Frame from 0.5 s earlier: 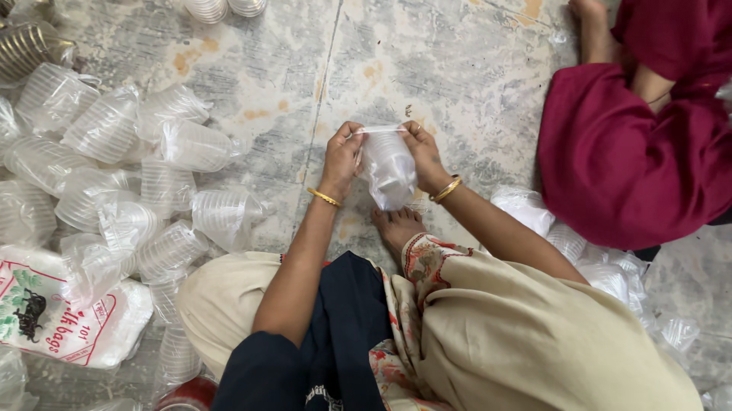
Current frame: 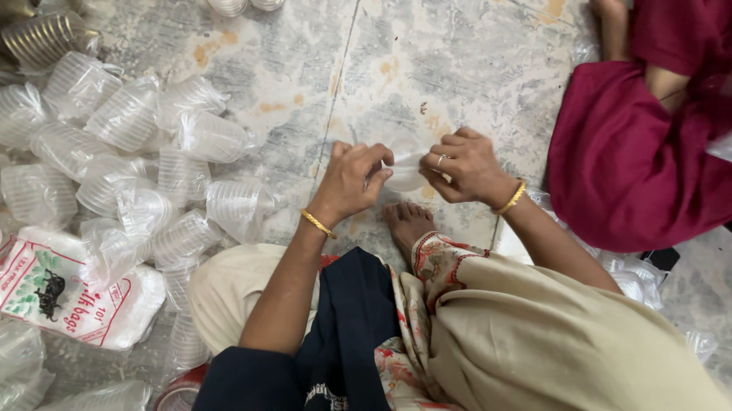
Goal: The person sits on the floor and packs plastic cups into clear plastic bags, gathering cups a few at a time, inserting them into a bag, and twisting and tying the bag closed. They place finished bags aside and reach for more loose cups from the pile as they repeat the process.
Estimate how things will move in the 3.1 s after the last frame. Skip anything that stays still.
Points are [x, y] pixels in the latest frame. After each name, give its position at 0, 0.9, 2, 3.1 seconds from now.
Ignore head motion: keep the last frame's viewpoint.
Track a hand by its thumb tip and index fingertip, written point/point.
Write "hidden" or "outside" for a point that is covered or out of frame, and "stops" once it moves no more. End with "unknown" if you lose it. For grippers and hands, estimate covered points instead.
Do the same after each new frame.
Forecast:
clear plastic bag of stacked cups: [403, 163] [413, 155] [416, 185] [424, 210]
left hand: [387, 173]/[387, 165] [391, 178]/[409, 154] [405, 172]/[417, 166] [425, 182]/[423, 176]
right hand: [426, 169]/[431, 167] [464, 123]/[466, 133] [419, 191]/[422, 182] [435, 171]/[443, 167]

